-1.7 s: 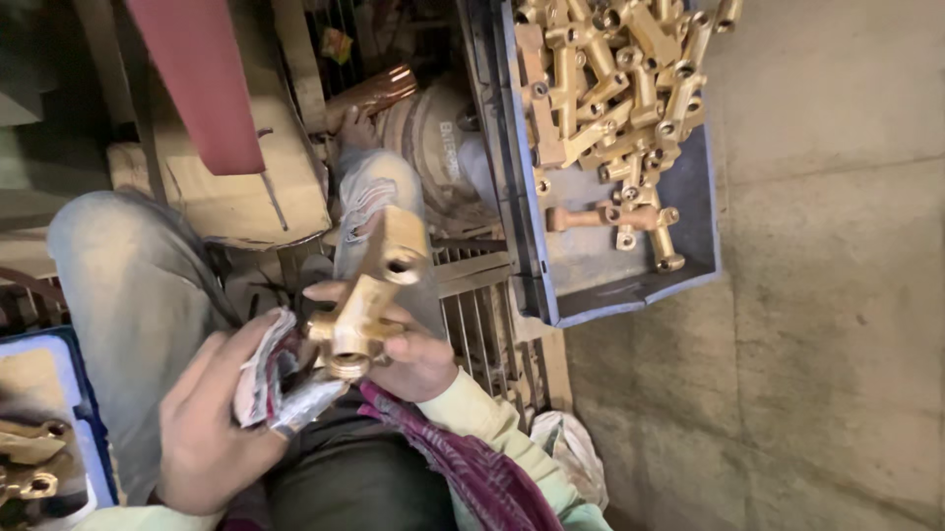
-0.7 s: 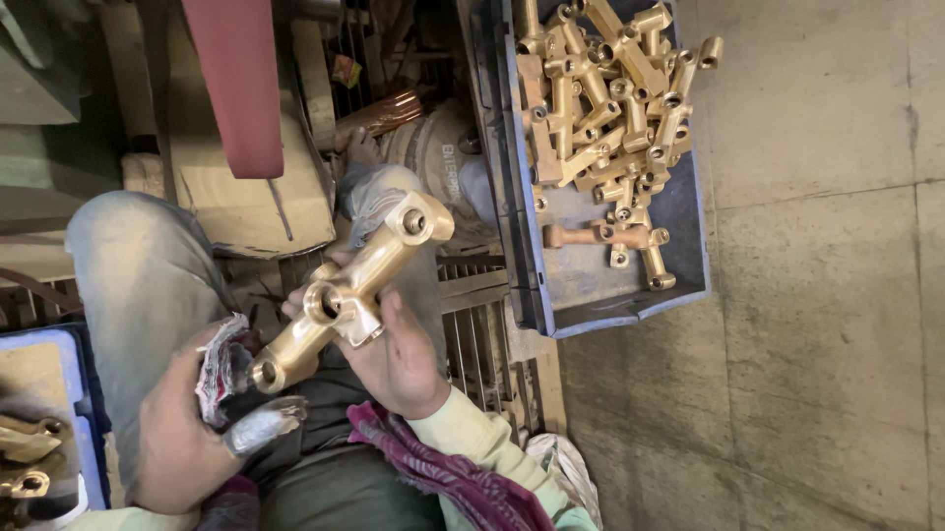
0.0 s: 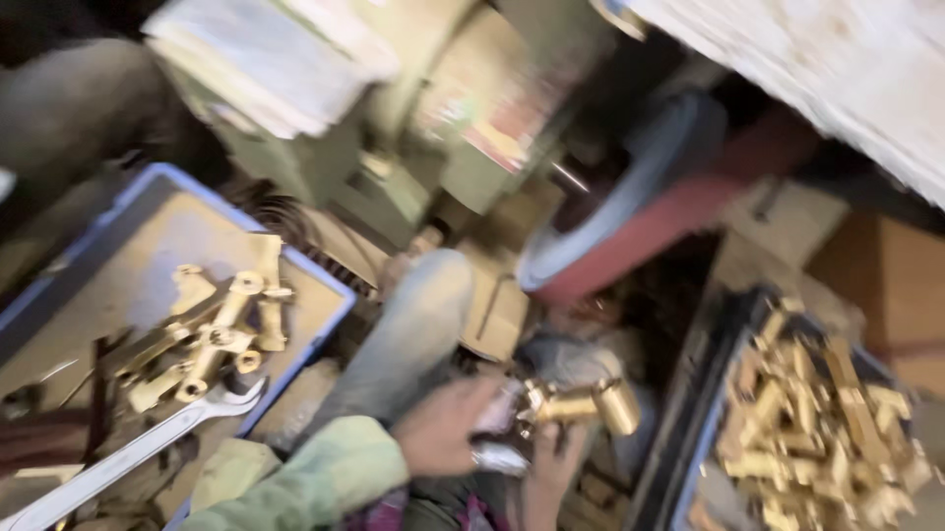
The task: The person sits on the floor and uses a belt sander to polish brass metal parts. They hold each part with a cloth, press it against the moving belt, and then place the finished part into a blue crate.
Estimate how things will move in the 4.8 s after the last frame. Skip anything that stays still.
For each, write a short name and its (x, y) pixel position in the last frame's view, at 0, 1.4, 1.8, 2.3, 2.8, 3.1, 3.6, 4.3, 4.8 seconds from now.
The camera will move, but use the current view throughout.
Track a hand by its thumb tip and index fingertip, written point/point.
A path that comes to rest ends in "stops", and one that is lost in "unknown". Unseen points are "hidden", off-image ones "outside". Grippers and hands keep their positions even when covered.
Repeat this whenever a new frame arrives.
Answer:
brass faucet body: (569, 403) (544, 329) (529, 337) (514, 337) (520, 420) (511, 398) (537, 344) (535, 341) (546, 321)
crumpled patterned cloth: (502, 413) (490, 318) (490, 318) (482, 327) (483, 383) (472, 367) (483, 331) stops
left hand: (508, 462)/(503, 383) (512, 325)/(515, 316) (516, 322)/(515, 317) (501, 322)/(506, 322) (492, 432)/(504, 388) (488, 399)/(500, 369) (505, 338)/(510, 325) (504, 331)/(511, 320) (506, 329)/(511, 323)
right hand: (555, 427)/(568, 400) (549, 330)/(559, 309) (550, 321)/(553, 305) (541, 318)/(525, 321) (531, 430)/(524, 405) (536, 444)/(576, 399) (545, 364)/(565, 330) (534, 350)/(565, 314) (528, 342)/(542, 324)

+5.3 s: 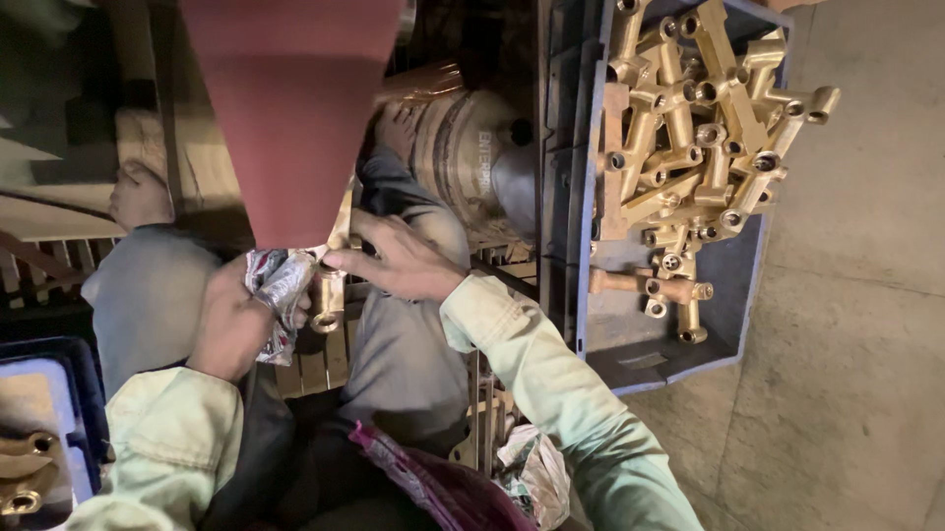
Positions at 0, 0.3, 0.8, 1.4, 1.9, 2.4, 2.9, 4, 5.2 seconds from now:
brass faucet body: (334, 258) (331, 266) (335, 248) (361, 428) (318, 453) (333, 300) (328, 259) (325, 280) (257, 306)
crumpled patterned cloth: (275, 298) (277, 295) (269, 298) (216, 513) (147, 511) (195, 301) (197, 264) (193, 277) (78, 327)
left hand: (296, 271)/(303, 270) (274, 290)/(303, 267) (280, 284)/(298, 264) outside/(248, 455) (248, 528)/(204, 456) (240, 341)/(227, 275) (252, 285)/(238, 234) (206, 323)/(236, 255) (158, 350)/(145, 281)
right hand: (331, 259)/(322, 218) (330, 241)/(320, 222) (328, 275)/(320, 223) (343, 439)/(363, 433) (403, 493)/(468, 384) (396, 316)/(417, 262) (383, 270)/(408, 227) (381, 300)/(405, 258) (376, 279)/(351, 257)

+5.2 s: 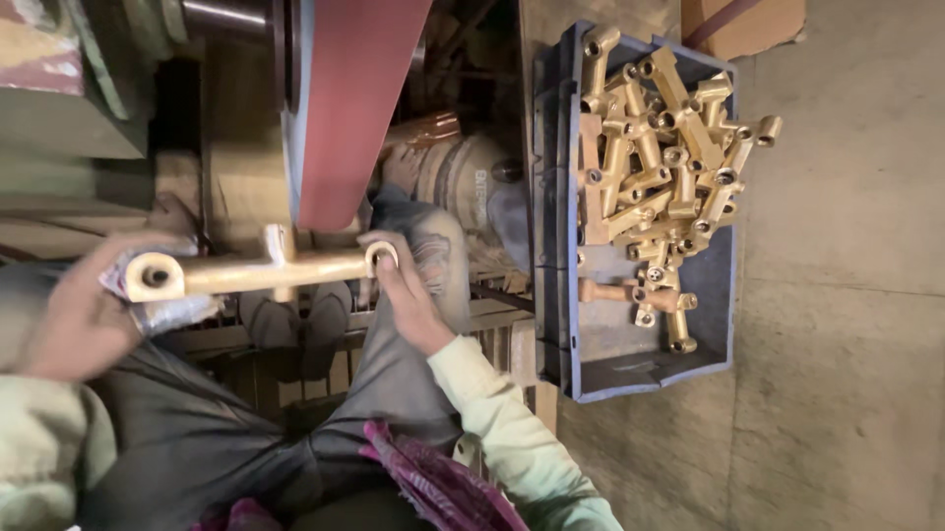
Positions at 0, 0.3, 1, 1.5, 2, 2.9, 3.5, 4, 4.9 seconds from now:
brass faucet body: (278, 271) (280, 241) (284, 241) (285, 255) (280, 249) (363, 425) (355, 267) (352, 240) (344, 254)
crumpled patterned cloth: (125, 277) (144, 234) (156, 233) (146, 258) (148, 244) (248, 372) (238, 284) (230, 252) (230, 268)
left hand: (189, 306)/(184, 243) (170, 273)/(189, 211) (193, 267)/(201, 203) (209, 290)/(189, 235) (210, 280)/(190, 225) (281, 439)/(285, 329) (237, 304)/(256, 243) (256, 273)/(258, 216) (244, 284)/(249, 235)
right hand: (383, 250)/(362, 235) (374, 234)/(358, 231) (379, 209)/(355, 218) (373, 222)/(355, 225) (375, 217)/(354, 224) (437, 443)/(367, 441) (404, 281)/(418, 242) (398, 263)/(411, 225) (394, 268)/(407, 228)

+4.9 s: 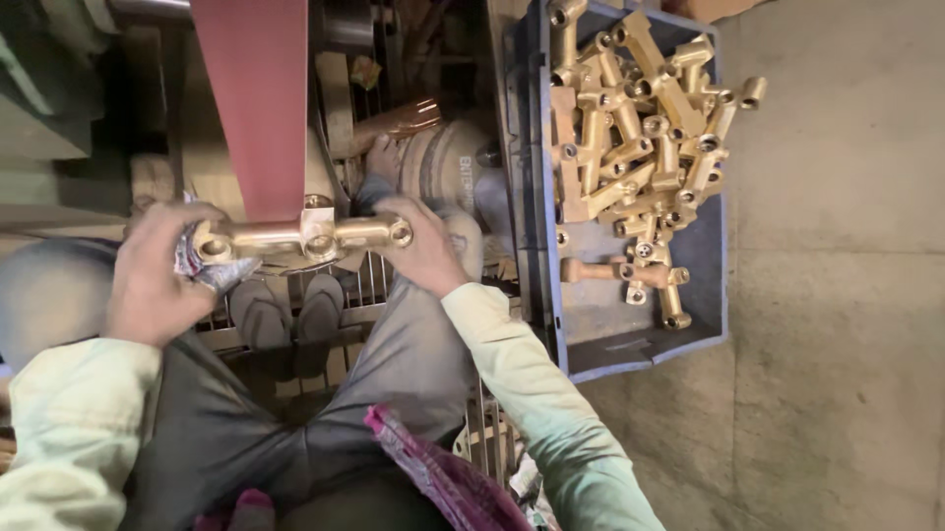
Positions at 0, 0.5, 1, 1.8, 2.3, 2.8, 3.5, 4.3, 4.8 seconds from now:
brass faucet body: (314, 236) (250, 243) (245, 219) (242, 224) (218, 301) hidden hidden hidden hidden
brass faucet body: (644, 251) (644, 251) (644, 251) (644, 251) (644, 251) (644, 251) (644, 251) (644, 251) (676, 291)
copper-colored faucet body: (620, 271) (620, 271) (620, 271) (620, 271) (620, 271) (620, 271) (607, 267) (581, 294) (581, 294)
crumpled patterned cloth: (195, 254) (120, 262) (119, 247) (112, 266) (108, 351) hidden hidden hidden hidden
left hand: (211, 270)/(211, 219) (128, 285)/(142, 221) (136, 255)/(147, 190) (143, 254)/(136, 212) (267, 241)/(258, 190) (398, 119)/(410, 110) (437, 80)/(459, 82) (452, 71)/(475, 81) (435, 85)/(463, 87)
right hand: (369, 249)/(379, 208) (325, 254)/(339, 206) (310, 240)/(331, 198) (307, 234)/(318, 207) (331, 333)/(327, 308) (584, 280)/(607, 263) (636, 278)/(638, 277) (615, 271)/(655, 260) (662, 341)/(656, 316)

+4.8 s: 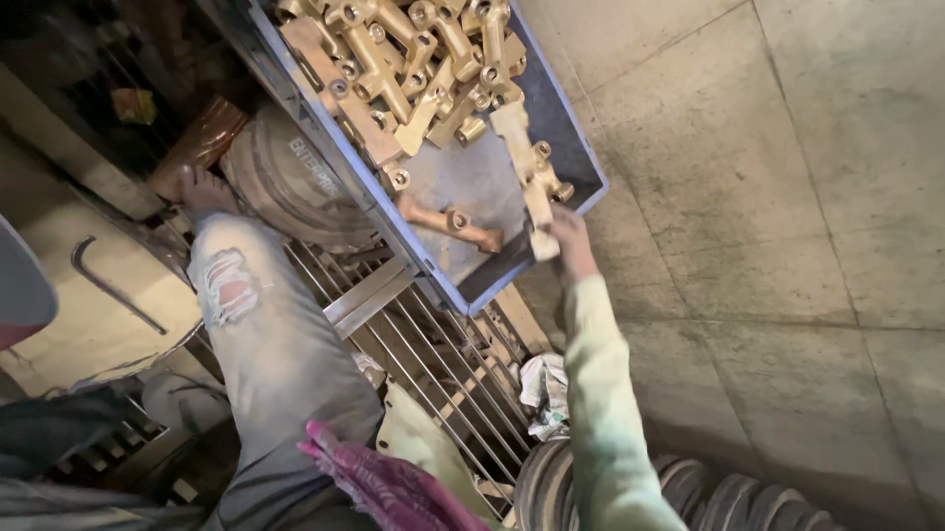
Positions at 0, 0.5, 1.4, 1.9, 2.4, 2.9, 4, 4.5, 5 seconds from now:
brass faucet body: (526, 174) outside (119, 390) (83, 330) (92, 311) (100, 318) (87, 380) (86, 313) (89, 313)
crumpled patterned cloth: hidden (156, 459) (74, 425) (57, 387) (67, 373) (68, 379) outside (73, 380) (127, 342)
left hand: (138, 97)/(190, 81) (136, 468)/(186, 426) (116, 416)/(109, 389) (75, 351)/(86, 340) (83, 345)/(84, 327) (84, 339)/(88, 332) outside outside (57, 314)/(78, 280)
right hand: (543, 226)/(530, 205) (231, 493)/(192, 453) (161, 387)/(115, 335) (115, 334)/(59, 274) (105, 322)/(92, 274) (107, 338)/(101, 283) (223, 324)/(205, 294) (186, 273)/(190, 264) (73, 334)/(119, 286)

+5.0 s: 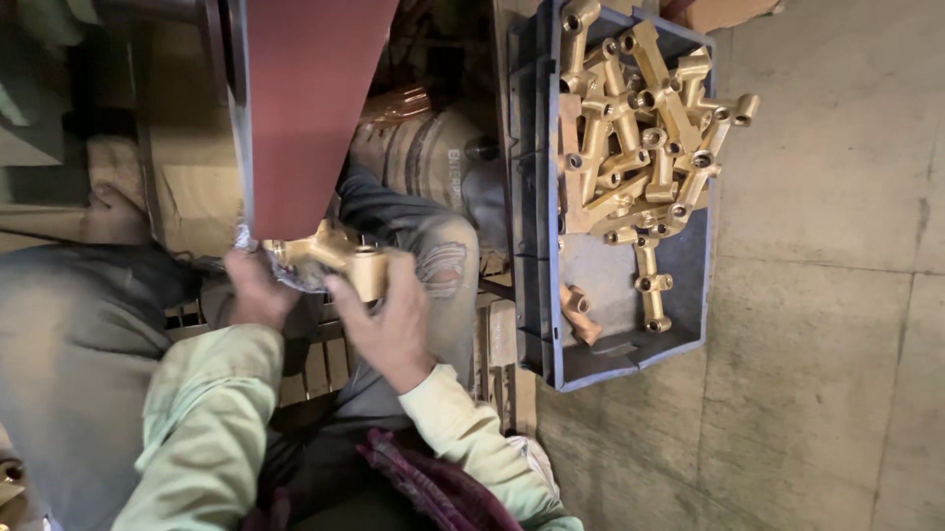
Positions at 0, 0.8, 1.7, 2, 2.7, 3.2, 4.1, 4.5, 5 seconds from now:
brass faucet body: (322, 254) (240, 258) (275, 331) (346, 379) (320, 265) (318, 251) (246, 284) (244, 260) (228, 263)
crumpled patterned cloth: (283, 270) (107, 300) (260, 401) (166, 376) (223, 314) (257, 289) (156, 339) (149, 308) (147, 292)
left hand: (253, 221)/(280, 201) (130, 283)/(108, 251) (312, 406)/(263, 366) (220, 394)/(168, 358) (233, 281)/(229, 262) (214, 247)/(236, 232) (123, 297)/(140, 279) (129, 268)/(128, 248) (219, 290)/(171, 279)
right hand: (330, 277)/(373, 253) (341, 234)/(318, 230) (330, 302)/(284, 314) (378, 374)/(358, 412) (394, 265)/(385, 261) (383, 257)/(384, 247) (347, 275)/(336, 255) (342, 250)/(325, 242) (320, 231)/(289, 228)

